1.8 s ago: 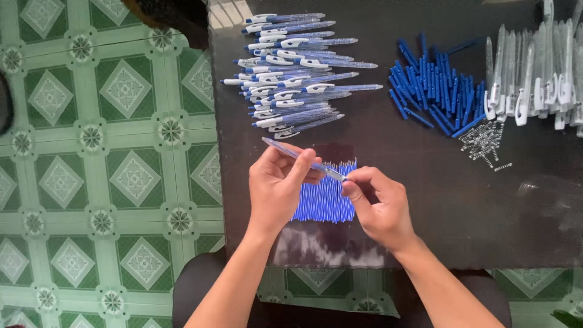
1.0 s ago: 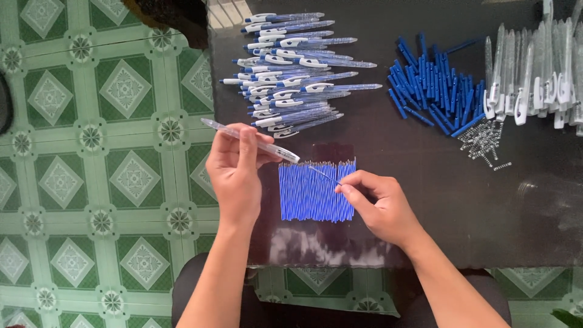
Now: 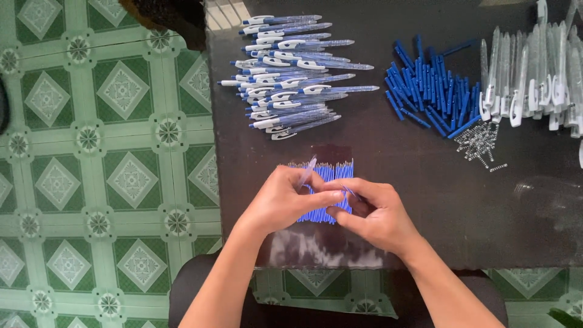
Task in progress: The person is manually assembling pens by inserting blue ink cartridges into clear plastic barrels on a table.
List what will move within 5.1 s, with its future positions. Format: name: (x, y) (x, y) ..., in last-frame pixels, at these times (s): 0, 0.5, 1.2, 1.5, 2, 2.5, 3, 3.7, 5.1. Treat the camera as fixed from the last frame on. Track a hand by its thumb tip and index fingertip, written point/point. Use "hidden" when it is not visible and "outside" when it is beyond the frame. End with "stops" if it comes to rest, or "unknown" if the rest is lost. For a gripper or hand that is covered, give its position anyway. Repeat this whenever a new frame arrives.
clear pen barrel with white clip: (307, 173) (282, 159) (302, 166) (253, 152) (335, 187) (304, 168) (321, 166) (573, 89) hidden
thin blue ink cartridge: (347, 191) (352, 190) (357, 188) (359, 187) (349, 191) hidden hidden hidden hidden
dark blue plunger tube: hidden hidden hidden hidden (366, 201) (342, 162) (380, 125) stops
left hand: (340, 196)/(330, 199) (319, 161)/(321, 156) (339, 178)/(336, 171) (281, 138)/(292, 147) (359, 200)/(360, 189) (338, 169)/(331, 157) (321, 161)/(339, 147) (280, 132)/(275, 114) (292, 151)/(292, 143)
right hand: (329, 212)/(326, 189) (382, 169)/(397, 151) (362, 190)/(358, 189) (360, 191)/(365, 185) (375, 184)/(352, 158) (352, 181)/(349, 171) (366, 163)/(362, 156) outside/(566, 145) (380, 159)/(373, 156)

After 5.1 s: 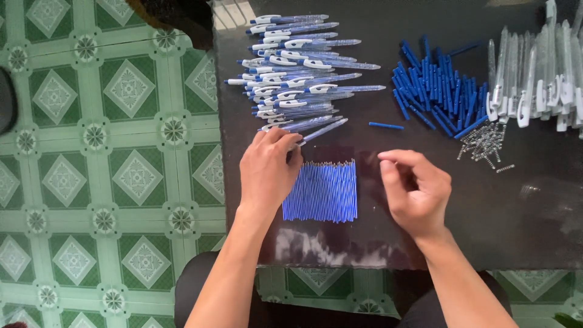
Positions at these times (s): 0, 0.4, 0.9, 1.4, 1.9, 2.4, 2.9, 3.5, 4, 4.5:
clear pen barrel with white clip: (316, 134) (323, 126) (317, 154) (302, 148) (291, 144) (294, 153) (274, 150) (304, 165) (279, 155) (321, 170)
thin blue ink cartridge: hidden hidden hidden hidden (341, 177) (345, 176) (382, 145) (351, 183) (364, 191) (358, 191)
left hand: (298, 151)/(298, 143) (319, 155)/(323, 143) (315, 154)/(322, 144) (302, 142)/(304, 144) (293, 140)/(295, 137) (331, 161)/(331, 149) (318, 155)/(312, 156) (348, 174)/(340, 175) (324, 156)/(318, 160) (359, 191)/(349, 192)
right hand: (386, 161)/(380, 158) (354, 175)/(351, 167) (356, 176)/(346, 200) (357, 184)/(352, 193) (352, 183)/(342, 184) (357, 186)/(346, 180) (391, 158)/(385, 152) (345, 191)/(341, 191) (365, 192)/(371, 199) (348, 209)/(343, 181)

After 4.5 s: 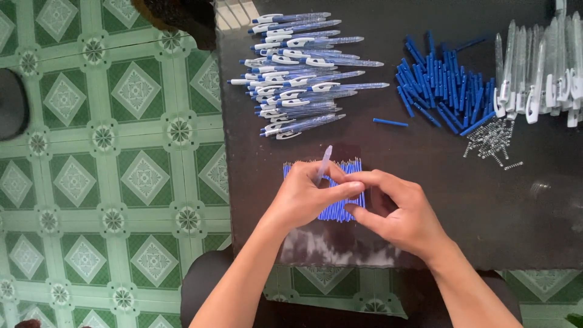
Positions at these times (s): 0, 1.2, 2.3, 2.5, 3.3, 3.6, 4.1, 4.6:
clear pen barrel with white clip: (322, 167) (315, 160) (571, 91) outside hidden hidden hidden hidden
clear pen barrel with white clip: (312, 126) (312, 126) (310, 126) (310, 127) (315, 151) (314, 153) (321, 157) (316, 152)
dark blue plunger tube: hidden (352, 168) (424, 111) stops
left hand: (361, 187)/(351, 189) (349, 166)/(346, 161) (297, 140)/(293, 130) (292, 141)/(290, 131) (333, 170)/(330, 159) (319, 154)/(324, 148) (326, 157)/(329, 153) (323, 150)/(323, 152)
right hand: (351, 206)/(345, 178) (357, 180)/(351, 171) (575, 110)/(566, 117) outside (346, 184)/(341, 177) (353, 181)/(345, 193) (366, 174)/(354, 199) (349, 179)/(350, 185)

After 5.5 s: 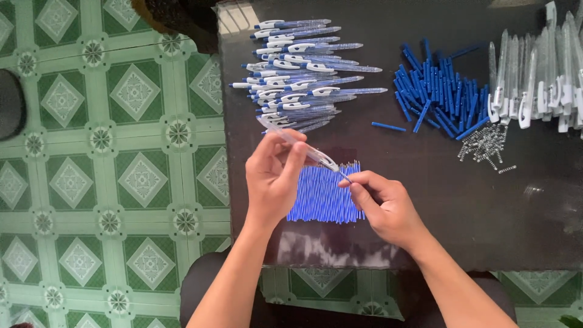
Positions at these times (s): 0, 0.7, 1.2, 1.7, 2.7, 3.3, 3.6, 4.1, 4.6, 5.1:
clear pen barrel with white clip: (299, 144) (276, 140) (317, 160) (324, 172) (287, 151) (277, 147) (356, 195) (364, 202) (300, 167) (261, 154)
thin blue ink cartridge: (344, 177) (353, 185) hidden hidden (381, 189) (363, 196) stops
dark blue plunger tube: hidden hidden hidden hidden hidden hidden hidden (374, 191) (415, 141) (443, 101)
left hand: (301, 144)/(305, 139) (313, 143)/(315, 144) (347, 183)/(344, 174) (357, 184)/(357, 177) (324, 154)/(315, 126) (313, 150)/(313, 142) (386, 211)/(381, 191) (373, 208)/(375, 201) (339, 160)/(333, 145) (290, 137)/(295, 130)
right hand: (354, 183)/(341, 187) (359, 187)/(345, 188) (382, 170)/(383, 155) (359, 190)/(347, 201) (383, 196)/(385, 201) (369, 193)/(368, 192) (440, 184)/(365, 161) (433, 197)/(374, 157) (417, 146)/(415, 141) (364, 212)/(368, 191)

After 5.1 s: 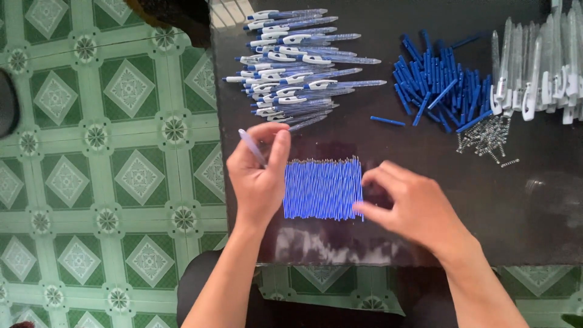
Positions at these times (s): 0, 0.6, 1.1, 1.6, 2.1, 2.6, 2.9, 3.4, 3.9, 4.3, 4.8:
clear pen barrel with white clip: (255, 151) (312, 158) (331, 173) (310, 163) (271, 158) (276, 156) (278, 156) stops
left hand: (285, 133)/(291, 125) (336, 170)/(330, 164) (340, 191)/(329, 185) (324, 183)/(306, 185) (279, 186)/(262, 183) (285, 185)/(268, 181) (299, 186)/(273, 183) (312, 183)/(279, 180) (313, 186)/(276, 183) stops
right hand: (362, 209)/(366, 187) (363, 224)/(367, 187) (356, 199)/(373, 185) (355, 199)/(373, 187) (354, 193)/(374, 188) (348, 192)/(370, 190) (335, 189)/(368, 190) (336, 188)/(367, 190) (327, 191)/(365, 190) stops

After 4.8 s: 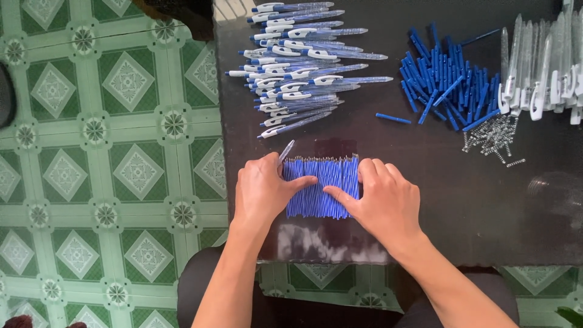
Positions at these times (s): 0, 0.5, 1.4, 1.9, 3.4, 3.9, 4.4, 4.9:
left hand: (317, 185)/(279, 183) (318, 183)/(278, 182) (302, 179)/(268, 180) (297, 177)/(270, 178) (293, 177)/(267, 176) (294, 177)/(268, 177) (294, 177)/(268, 179) (288, 186)/(266, 179)
right hand: (326, 191)/(364, 187) (332, 187)/(368, 183) (299, 220)/(312, 167) (299, 222)/(306, 171) (296, 223)/(300, 177) (290, 224)/(300, 172) (284, 223)/(299, 169) (279, 222)/(295, 170)

